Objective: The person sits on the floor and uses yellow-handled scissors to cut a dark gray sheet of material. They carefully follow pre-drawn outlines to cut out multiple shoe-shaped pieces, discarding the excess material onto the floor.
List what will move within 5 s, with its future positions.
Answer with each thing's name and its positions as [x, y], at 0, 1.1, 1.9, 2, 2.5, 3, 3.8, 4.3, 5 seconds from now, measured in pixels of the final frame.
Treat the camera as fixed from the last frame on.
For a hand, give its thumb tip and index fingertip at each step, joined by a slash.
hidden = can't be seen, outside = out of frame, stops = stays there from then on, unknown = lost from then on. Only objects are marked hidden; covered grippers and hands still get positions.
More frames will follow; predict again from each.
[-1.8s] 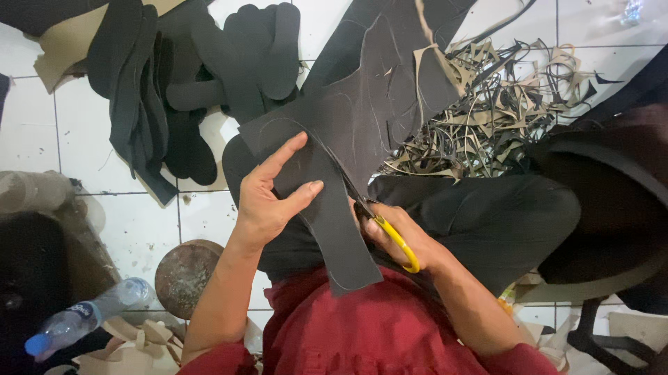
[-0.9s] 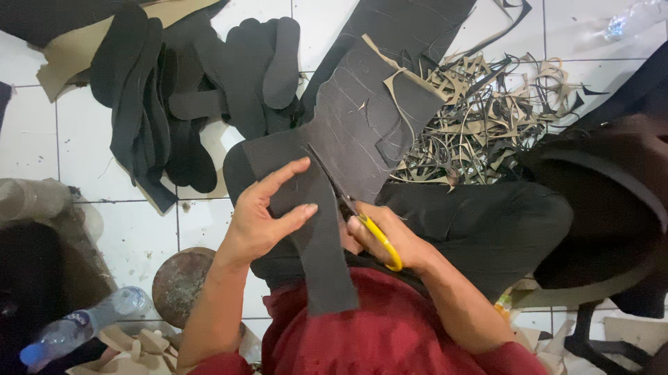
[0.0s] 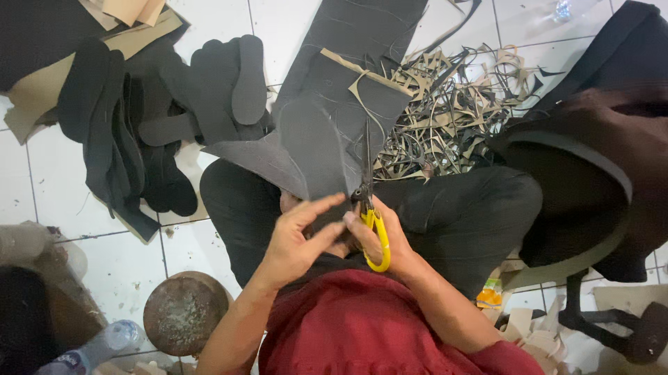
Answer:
yellow-handled scissors: [368, 206] [368, 231] [364, 229] [365, 227] [369, 230] [382, 237] [383, 235] [375, 219] [376, 218]
dark gray insole cutout: [315, 161] [285, 130] [274, 128] [282, 132] [290, 137] [304, 151] [321, 165] [328, 179] [332, 199]
left hand: [340, 228]/[342, 198] [335, 187]/[316, 151] [321, 186]/[308, 145] [328, 190]/[314, 151] [333, 191]/[313, 148] [331, 189]/[316, 147] [338, 200]/[324, 154] [338, 206]/[325, 162] [333, 193]/[315, 150]
right hand: [347, 218]/[349, 220] [363, 240]/[363, 252] [358, 243]/[360, 247] [358, 241]/[359, 241] [362, 234]/[363, 248] [367, 240]/[355, 226] [357, 242]/[356, 224] [366, 225]/[364, 233] [372, 223]/[367, 228]

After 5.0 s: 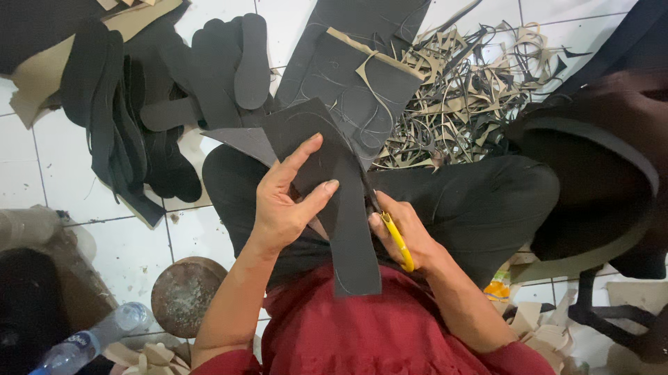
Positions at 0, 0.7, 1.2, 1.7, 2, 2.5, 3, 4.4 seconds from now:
yellow-handled scissors: [381, 211] [383, 206] [386, 208] [390, 205] [392, 207] [399, 214] [409, 188] [390, 204]
dark gray insole cutout: [334, 193] [335, 208] [329, 213] [324, 222] [315, 225] [296, 235] [292, 155] [265, 161]
left hand: [336, 186]/[317, 141] [341, 203]/[336, 155] [333, 210]/[333, 164] [331, 216]/[341, 175] [324, 220]/[340, 178] [308, 231]/[332, 195] [282, 174]/[291, 147] [350, 160]/[349, 160]
right hand: [376, 216]/[372, 221] [373, 218]/[378, 216] [380, 214]/[385, 219] [378, 208]/[383, 213] [383, 209]/[389, 215] [390, 218]/[404, 222] [400, 188]/[391, 206] [380, 204]/[376, 214]

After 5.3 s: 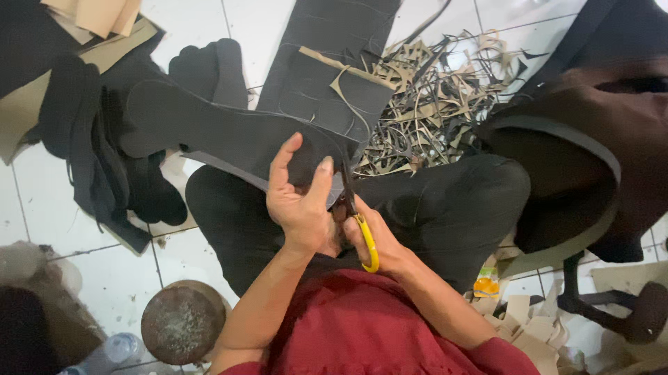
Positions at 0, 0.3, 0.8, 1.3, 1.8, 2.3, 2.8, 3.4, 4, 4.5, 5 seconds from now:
yellow-handled scissors: [355, 210] [357, 207] [363, 208] [368, 214] [359, 217] [364, 214] [363, 216] [367, 212] [381, 222] [385, 230] [388, 241]
dark gray insole cutout: [242, 135] [240, 137] [244, 131] [240, 119] [234, 115] [256, 119] [267, 126] [286, 134] [316, 161] [319, 169] [314, 179]
left hand: [328, 164]/[295, 142] [330, 167]/[300, 144] [331, 171]/[302, 143] [322, 176]/[294, 137] [291, 162]/[261, 125] [308, 180]/[283, 140] [308, 189]/[290, 146] [319, 199]/[307, 153] [314, 174]/[299, 126] [321, 178]/[295, 128] [312, 164]/[289, 120]
right hand: [349, 220]/[336, 215] [349, 214]/[337, 207] [350, 208]/[345, 215] [357, 217]/[361, 225] [352, 227]/[357, 232] [355, 219]/[357, 225] [353, 223]/[360, 228] [358, 216]/[366, 226] [362, 218]/[339, 203] [359, 215]/[358, 228] [363, 239]/[364, 238]

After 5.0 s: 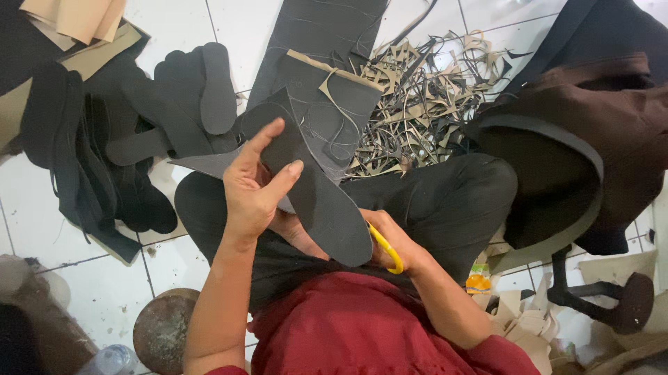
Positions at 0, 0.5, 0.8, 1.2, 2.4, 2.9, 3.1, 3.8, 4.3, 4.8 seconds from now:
yellow-handled scissors: [381, 242] [388, 250] [394, 255] hidden [363, 214] [367, 207] [372, 210] [377, 213] [386, 217] [384, 203]
dark gray insole cutout: [305, 182] [315, 187] [323, 192] [328, 197] [337, 225] [328, 234] [321, 239] [291, 237] [275, 237] [291, 210]
left hand: [302, 168]/[277, 124] [304, 165]/[273, 119] [316, 173]/[288, 126] [320, 175]/[288, 128] [333, 198]/[318, 157] [334, 207]/[324, 164] [328, 209]/[319, 165] [308, 212]/[320, 176] [297, 216]/[318, 181] [282, 182]/[281, 145]
right hand: [356, 241]/[356, 239] [364, 256]/[348, 235] [354, 244]/[337, 214] [347, 241]/[334, 215] [352, 223]/[341, 208] [358, 211]/[357, 216] [360, 211]/[362, 217] [366, 217]/[377, 221] [374, 220]/[391, 227] [374, 211]/[377, 226]

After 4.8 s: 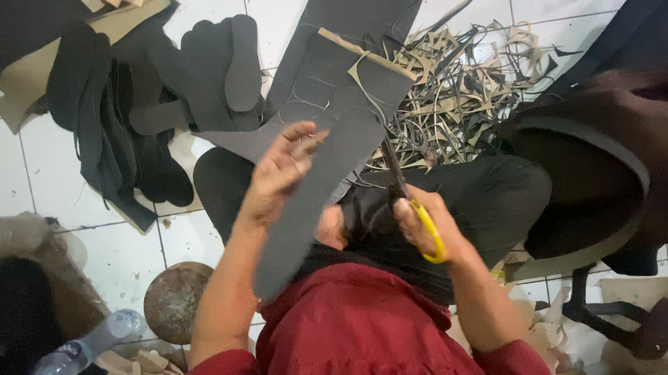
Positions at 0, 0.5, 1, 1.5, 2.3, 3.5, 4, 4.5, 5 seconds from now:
yellow-handled scissors: [409, 200] [379, 207] [388, 202] [390, 205] [388, 197] [391, 203] [395, 207] [400, 209] [393, 202]
dark gray insole cutout: [313, 198] [277, 148] [277, 171] [265, 165] [310, 129] [282, 106] [285, 103] [293, 104] [285, 110]
left hand: [307, 168]/[310, 129] [331, 156]/[335, 151] [363, 170]/[359, 165] [359, 159]/[352, 164] [352, 167]/[325, 182] [351, 159]/[328, 131] [342, 165]/[324, 126] [344, 170]/[331, 130] [331, 165]/[324, 133]
right hand: [398, 207]/[399, 222] [371, 212]/[372, 220] [379, 200]/[366, 202] [382, 207]/[375, 212] [378, 196]/[368, 202] [379, 203]/[379, 209] [383, 208]/[390, 213] [391, 211]/[398, 218] [383, 215]/[376, 217]

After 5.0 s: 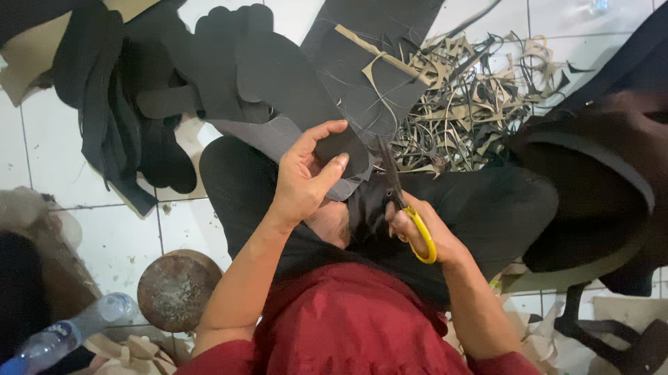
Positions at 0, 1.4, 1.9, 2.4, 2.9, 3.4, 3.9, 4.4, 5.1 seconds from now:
yellow-handled scissors: [402, 204] [395, 213] [365, 228] [365, 231] [366, 229] [365, 230] [357, 230] [354, 229] [344, 219]
dark gray sheet with traced outlines: [367, 92] [301, 99] [293, 101] [299, 115] [302, 121] [297, 123] [300, 135] stops
left hand: [346, 162]/[342, 128] [296, 170]/[300, 138] [304, 169]/[283, 119] [286, 151]/[257, 103] [298, 175]/[273, 118] [291, 178]/[273, 122] [294, 195]/[280, 137] [279, 173]/[269, 129] [285, 188]/[267, 128]
right hand: [391, 216]/[383, 218] [384, 218]/[385, 222] [362, 239]/[353, 242] [359, 235]/[366, 246] [360, 239]/[360, 242] [361, 239]/[366, 250] [359, 242]/[345, 257] [349, 248]/[358, 269] [339, 232]/[335, 249]

